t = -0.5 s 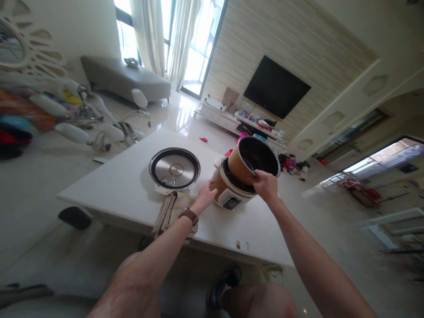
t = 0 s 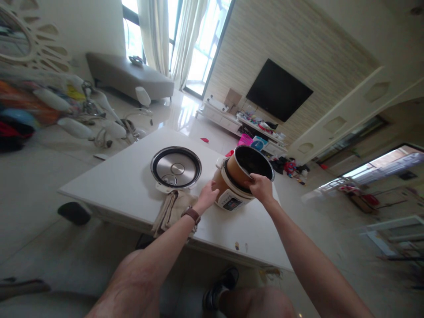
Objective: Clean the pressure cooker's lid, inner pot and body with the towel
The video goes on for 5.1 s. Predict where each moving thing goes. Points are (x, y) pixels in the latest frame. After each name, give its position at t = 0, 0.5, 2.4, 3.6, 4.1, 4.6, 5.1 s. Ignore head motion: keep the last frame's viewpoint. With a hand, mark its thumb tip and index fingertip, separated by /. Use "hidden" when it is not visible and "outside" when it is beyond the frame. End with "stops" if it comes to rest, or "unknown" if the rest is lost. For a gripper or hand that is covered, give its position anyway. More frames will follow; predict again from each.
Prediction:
gold inner pot with black interior: (250, 168) (245, 172) (254, 180) (254, 180) (254, 180) (254, 180) hidden
pressure cooker lid: (176, 169) (176, 169) hidden hidden (246, 204) (278, 159) (248, 168)
right hand: (246, 182)/(248, 183) (243, 185)/(245, 186) (273, 220)/(268, 219) unknown

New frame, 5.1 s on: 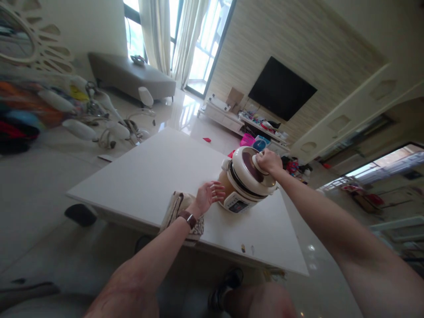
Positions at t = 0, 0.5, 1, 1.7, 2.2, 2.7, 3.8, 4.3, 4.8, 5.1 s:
right hand: (257, 155)/(261, 155) (252, 158)/(257, 159) (252, 159)/(257, 160) (251, 159)/(256, 159) (252, 160)/(256, 160) (248, 159)/(253, 159) stops

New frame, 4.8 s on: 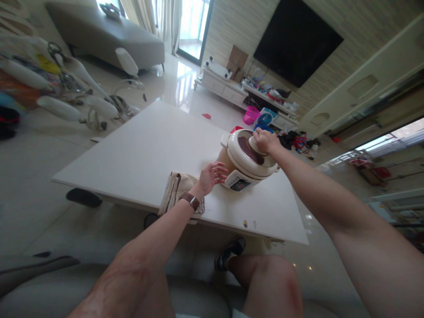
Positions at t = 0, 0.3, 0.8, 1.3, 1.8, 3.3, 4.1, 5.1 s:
beige patterned towel: (179, 192) (179, 192) (179, 192) (179, 192) (179, 192) (179, 192) (188, 198) hidden
left hand: (218, 164)/(224, 166) (218, 165)/(224, 166) (220, 165)/(226, 167) (220, 165)/(226, 167) (220, 165)/(226, 167) (220, 169)/(220, 168) (189, 186)/(186, 181) (221, 162)/(221, 164)
right hand: (254, 133)/(254, 135) (254, 134)/(256, 136) (255, 134)/(257, 137) (256, 136)/(257, 138) (256, 137)/(255, 139) (254, 141)/(254, 137) (258, 142)/(258, 135) unknown

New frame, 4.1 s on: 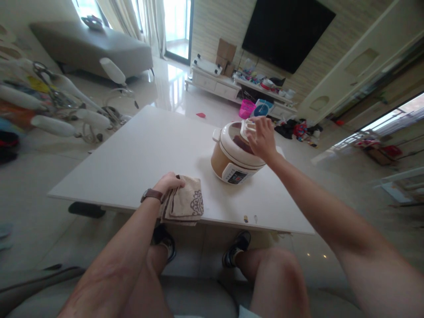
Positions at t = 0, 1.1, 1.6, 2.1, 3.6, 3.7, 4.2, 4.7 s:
beige patterned towel: (184, 200) hidden (295, 167) hidden (279, 156) (280, 162) (276, 148) (278, 159)
left hand: (184, 187)/(181, 183) (213, 159)/(214, 161) (217, 167)/(216, 166) (223, 170)/(222, 168) (227, 170)/(223, 158) stops

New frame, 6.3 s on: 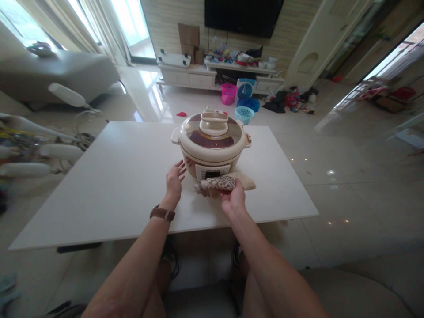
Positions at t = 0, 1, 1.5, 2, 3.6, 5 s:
beige patterned towel: hidden (246, 166) (242, 167) (249, 159) (246, 140) (245, 135)

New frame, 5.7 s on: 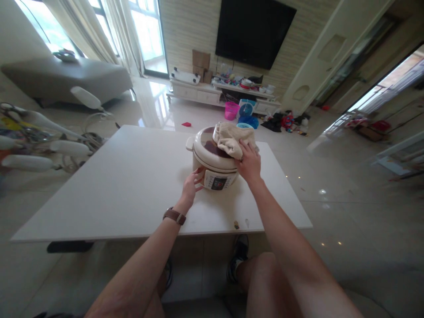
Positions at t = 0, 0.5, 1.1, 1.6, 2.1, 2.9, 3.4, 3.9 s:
beige patterned towel: (233, 139) (236, 115) (226, 138) (214, 142) (206, 179) (168, 160) (158, 161) (170, 148)
left hand: (198, 174)/(200, 169) (195, 172)/(201, 169) (193, 170)/(200, 169) (183, 168)/(189, 164) (175, 164)/(197, 164) (151, 160)/(161, 153) (142, 161)/(151, 153) (181, 159)/(175, 147)
right hand: (236, 160)/(234, 145) (230, 124)/(231, 124) (233, 160)/(223, 142) (222, 147)/(218, 144) (203, 150)/(206, 154) (216, 135)/(220, 131) (218, 138)/(223, 136) (215, 139)/(215, 136)

